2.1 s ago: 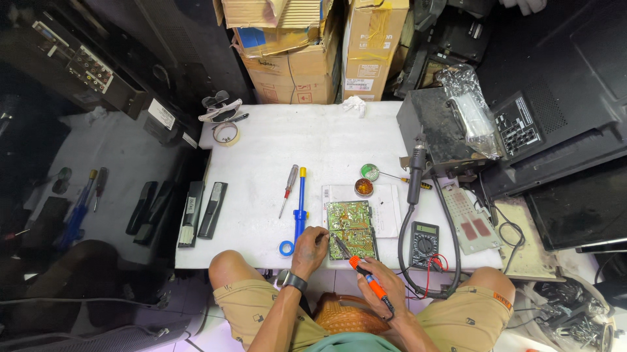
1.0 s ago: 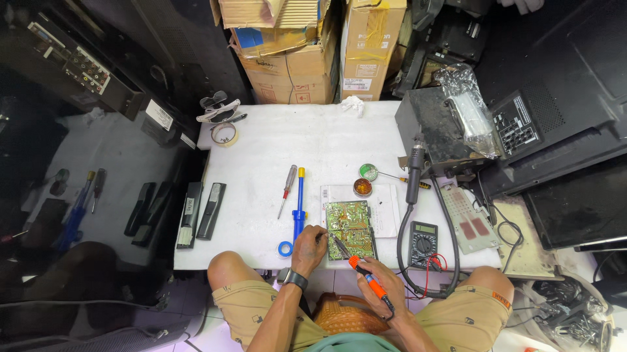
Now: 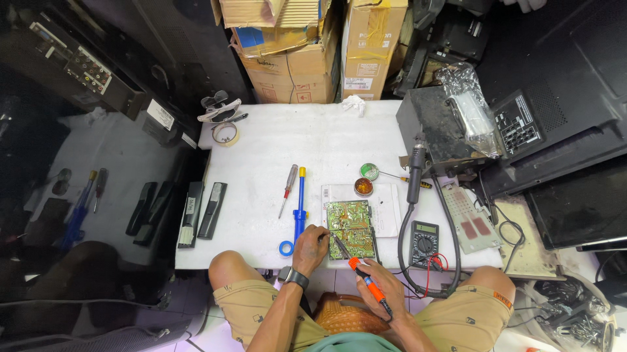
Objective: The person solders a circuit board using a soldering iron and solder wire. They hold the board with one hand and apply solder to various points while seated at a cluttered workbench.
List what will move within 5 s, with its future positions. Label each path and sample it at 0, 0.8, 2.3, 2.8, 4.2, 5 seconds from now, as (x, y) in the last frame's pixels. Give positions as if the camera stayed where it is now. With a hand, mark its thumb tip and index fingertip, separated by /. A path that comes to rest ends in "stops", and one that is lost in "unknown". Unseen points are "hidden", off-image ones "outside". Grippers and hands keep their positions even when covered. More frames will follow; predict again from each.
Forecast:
orange soldering iron: (363, 274) (361, 275) (361, 275) (368, 275) (385, 248) (381, 261)
thin solder wire: (326, 233) (315, 226) (316, 229) (315, 226) hidden hidden
left hand: (325, 237)/(329, 234) (315, 222)/(315, 222) (317, 230)/(319, 227) (316, 227)/(317, 227) (333, 241)/(330, 231) (334, 238)/(330, 227)
right hand: (358, 279)/(357, 268) (357, 281)/(356, 269) (357, 280)/(356, 269) (364, 281)/(364, 268) (393, 255)/(390, 246) (385, 264)/(381, 258)

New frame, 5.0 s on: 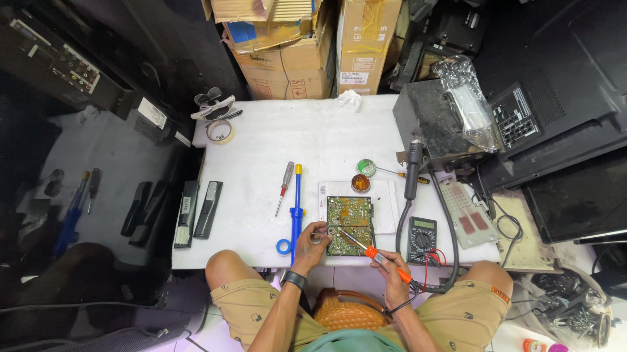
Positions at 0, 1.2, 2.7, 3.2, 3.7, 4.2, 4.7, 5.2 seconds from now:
orange soldering iron: (379, 258) (363, 267) stops
right hand: (384, 261)/(380, 255) (361, 273)/(360, 261) stops

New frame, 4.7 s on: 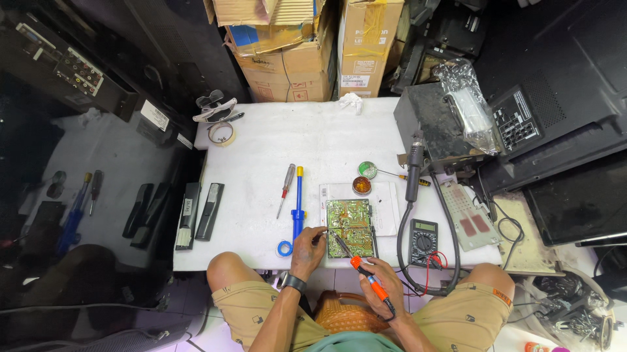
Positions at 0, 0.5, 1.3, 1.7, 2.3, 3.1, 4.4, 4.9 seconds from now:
orange soldering iron: (363, 271) (365, 270) (363, 272) (366, 270) (364, 272) (364, 271) (373, 264) (376, 263)
right hand: (362, 277)/(361, 266) (365, 276)/(363, 264) (362, 278)/(360, 267) (363, 276)/(362, 264) (361, 279)/(359, 267) (361, 278)/(360, 266) (373, 266)/(370, 258) (377, 264)/(374, 257)

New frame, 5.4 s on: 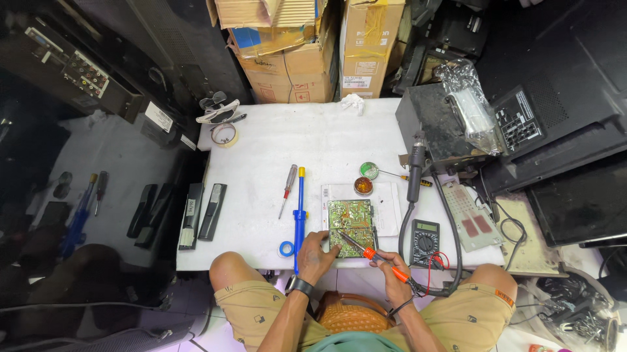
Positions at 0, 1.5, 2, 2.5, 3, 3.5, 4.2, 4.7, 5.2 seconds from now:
orange soldering iron: (378, 259) (400, 244) stops
green circuit board: (352, 229) (328, 248) (328, 252) stops
left hand: (340, 245)/(328, 234) (313, 219)/(321, 218) (313, 222)/(323, 221) (313, 223)/(322, 221) stops
right hand: (380, 261)/(378, 256) (406, 254)/(400, 239) stops

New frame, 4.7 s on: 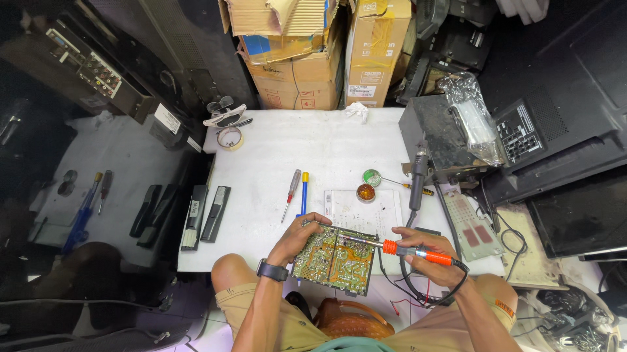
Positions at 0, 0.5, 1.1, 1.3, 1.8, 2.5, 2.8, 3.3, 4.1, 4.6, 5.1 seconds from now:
orange soldering iron: (401, 250) (401, 251) (401, 252) (400, 252) (402, 253) (385, 264) (375, 272) (372, 279) stops
green circuit board: (334, 258) (334, 259) (334, 259) (334, 259) (335, 257) (343, 242) stops
right hand: (407, 257)/(400, 245) (404, 258)/(399, 246) (406, 259)/(400, 248) (405, 258)/(399, 248) (406, 260)/(401, 250) (387, 273)/(386, 260) (375, 282)/(375, 267) (372, 290)/(374, 276) stops

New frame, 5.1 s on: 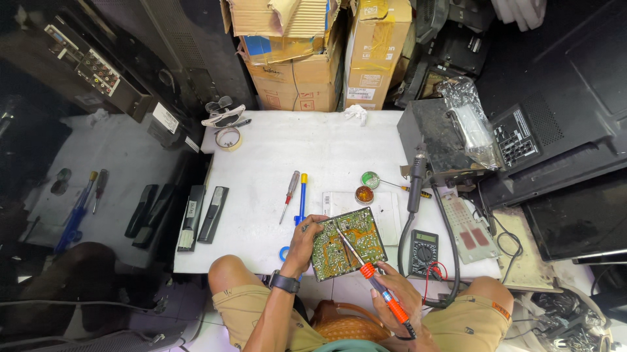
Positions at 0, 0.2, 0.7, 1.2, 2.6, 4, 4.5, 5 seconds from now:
orange soldering iron: (375, 281) (376, 281) (374, 280) (390, 268) (399, 262) stops
green circuit board: (347, 243) (346, 244) (345, 244) (332, 259) (329, 267) stops
right hand: (376, 291)/(377, 276) (376, 292)/(378, 277) (374, 291)/(374, 276) (395, 277)/(389, 266) (404, 270)/(398, 259) stops

